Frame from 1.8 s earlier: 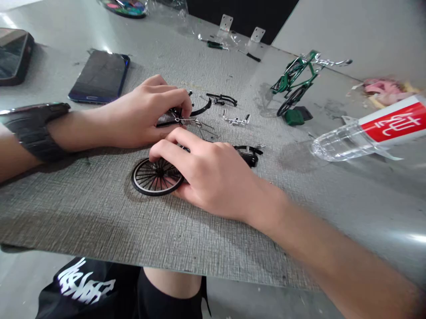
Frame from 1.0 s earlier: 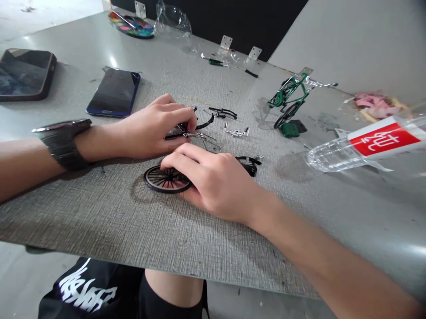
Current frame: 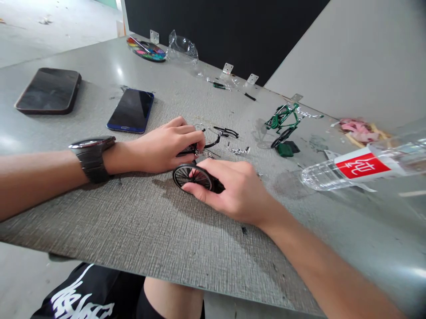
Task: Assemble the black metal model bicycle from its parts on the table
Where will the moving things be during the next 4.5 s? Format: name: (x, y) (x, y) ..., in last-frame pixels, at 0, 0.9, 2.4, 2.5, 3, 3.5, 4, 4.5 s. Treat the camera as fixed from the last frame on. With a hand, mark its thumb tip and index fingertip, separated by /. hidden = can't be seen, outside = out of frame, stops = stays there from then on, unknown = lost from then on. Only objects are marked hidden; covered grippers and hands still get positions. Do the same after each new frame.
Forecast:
black model bicycle frame: (196, 147) (196, 147) (197, 137) (197, 135) (200, 130) (202, 134) stops
left hand: (197, 157)/(200, 153) (201, 157)/(200, 152) (200, 146)/(203, 140) (200, 144)/(201, 140) (200, 141)/(200, 141) (201, 147)/(207, 136) (201, 151)/(209, 148) (202, 150)/(210, 146)
right hand: (186, 188)/(193, 176) (182, 195)/(194, 160) (223, 148)/(217, 145) (221, 149)/(216, 144) (214, 157)/(213, 150) (224, 147)/(219, 143) (225, 142)/(223, 141) (227, 140)/(224, 137)

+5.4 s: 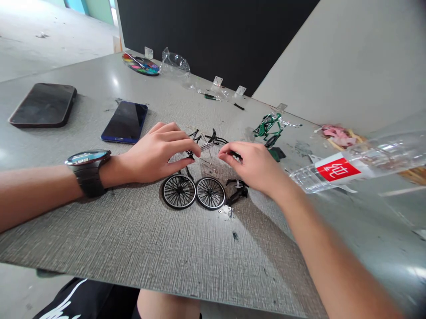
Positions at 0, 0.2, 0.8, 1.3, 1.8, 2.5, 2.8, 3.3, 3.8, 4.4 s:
black model bicycle frame: (194, 145) (194, 145) (192, 144) (190, 144) (191, 146) (191, 147) (191, 146) (188, 144) (190, 154) (190, 157)
small green and black screwdriver: (235, 156) (225, 162) (227, 156) (239, 149) (230, 157) (246, 160) (255, 162) (233, 163) (215, 170) hidden
left hand: (192, 159)/(198, 156) (192, 158)/(198, 157) (192, 156)/(196, 152) (192, 155)/(196, 152) (194, 158)/(196, 153) (196, 158)/(196, 156) (195, 155)/(192, 155) (195, 150)/(192, 151) (195, 162)/(194, 162) (195, 164)/(195, 165)
right hand: (221, 155)/(219, 158) (213, 162)/(212, 163) (220, 155)/(218, 158) (226, 141)/(220, 143) (215, 152)/(208, 150) (210, 157)/(201, 153) (241, 145)/(218, 148) (213, 154)/(208, 159) (198, 167)/(199, 168) (203, 161)/(200, 163)

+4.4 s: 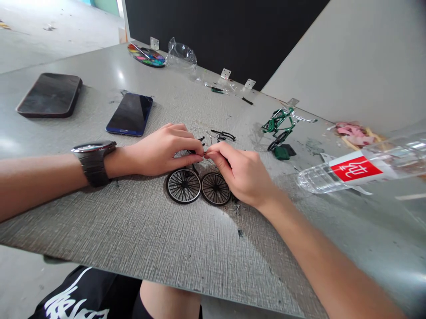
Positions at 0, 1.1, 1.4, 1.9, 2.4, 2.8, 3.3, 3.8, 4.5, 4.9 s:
small green and black screwdriver: hidden (220, 169) (219, 169) (217, 169) (215, 170) (216, 169) (227, 162) (238, 151) (239, 147) (241, 145)
right hand: (210, 155)/(206, 158) (201, 167)/(203, 167) (200, 167)/(203, 168) (199, 167)/(203, 168) (200, 167)/(201, 166) (200, 167)/(204, 166) (208, 157)/(211, 159) (223, 147)/(218, 143) (221, 146)/(221, 144) (210, 161)/(213, 161)

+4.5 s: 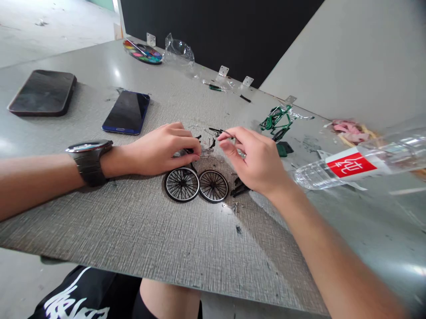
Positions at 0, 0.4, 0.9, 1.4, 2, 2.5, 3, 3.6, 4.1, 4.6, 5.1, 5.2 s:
black model bicycle frame: (194, 150) (193, 151) (192, 147) (196, 145) (201, 143) (197, 147) (191, 152) (188, 154) (188, 151) stops
small green and black screwdriver: (237, 144) (239, 143) (242, 141) (246, 138) (245, 143) (242, 145) (229, 162) (225, 166) (229, 160) (229, 157) hidden hidden
left hand: (198, 158)/(197, 158) (198, 158)/(197, 158) (196, 156)/(195, 154) (195, 157)/(198, 155) (194, 158)/(207, 155) (200, 142)/(200, 129) (201, 151)/(202, 149) (201, 152)/(193, 154) (199, 143)/(191, 147) (199, 140)/(188, 144) stops
right hand: (219, 144)/(219, 142) (208, 159)/(211, 159) (225, 147)/(229, 149) (218, 142)/(240, 149) (214, 141)/(243, 145) (211, 145)/(239, 150) (202, 155)/(228, 162) (198, 158)/(222, 167) (203, 151)/(232, 155) (208, 148)/(231, 155) (210, 173)/(226, 166) (211, 180)/(222, 170)

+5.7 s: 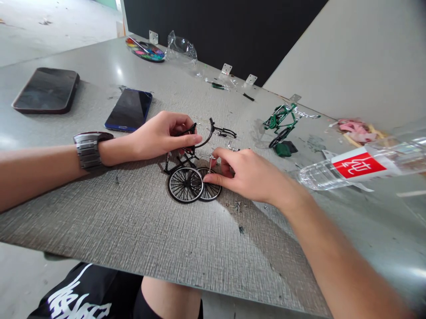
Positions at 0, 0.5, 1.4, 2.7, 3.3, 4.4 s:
black model bicycle frame: (190, 148) (191, 151) (191, 161) stops
small green and black screwdriver: hidden hidden hidden hidden (225, 148) (219, 155)
left hand: (204, 138)/(191, 144) (203, 142)/(191, 145) (204, 156)/(192, 156) (204, 155)/(190, 155) (204, 155)/(193, 154) (202, 156)/(189, 156)
right hand: (204, 178)/(214, 170) (201, 177)/(212, 166) (206, 167)/(213, 168) (221, 151)/(202, 148) (225, 150)/(207, 143) (213, 157)/(203, 150)

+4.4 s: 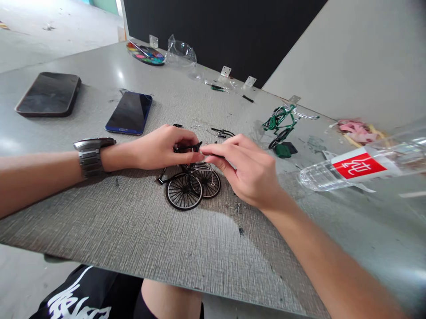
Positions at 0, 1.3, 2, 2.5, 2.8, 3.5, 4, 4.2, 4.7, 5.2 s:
black model bicycle frame: (189, 162) (188, 161) (188, 160) (189, 158) (187, 148) (189, 142) (188, 140) (185, 135) (182, 135) (180, 134)
small green and black screwdriver: (218, 157) hidden hidden (238, 145) (232, 145) (236, 137) (237, 136) (237, 138) (239, 139) (241, 141)
left hand: (202, 157)/(189, 157) (202, 158)/(195, 157) (201, 155)/(195, 156) (206, 152)/(202, 154) (203, 140)/(199, 143) (203, 131)/(199, 136) (203, 129)/(199, 133) (200, 122)/(193, 129) (199, 121)/(191, 129) (197, 119)/(190, 126)
right hand: (213, 158)/(202, 151) (219, 160)/(202, 158) (214, 161)/(202, 161) (244, 136)/(235, 130) (239, 139)/(231, 142) (239, 133)/(229, 143) (205, 159)/(233, 155) (207, 169)/(231, 154) (193, 208)/(214, 181) (208, 203)/(231, 175)

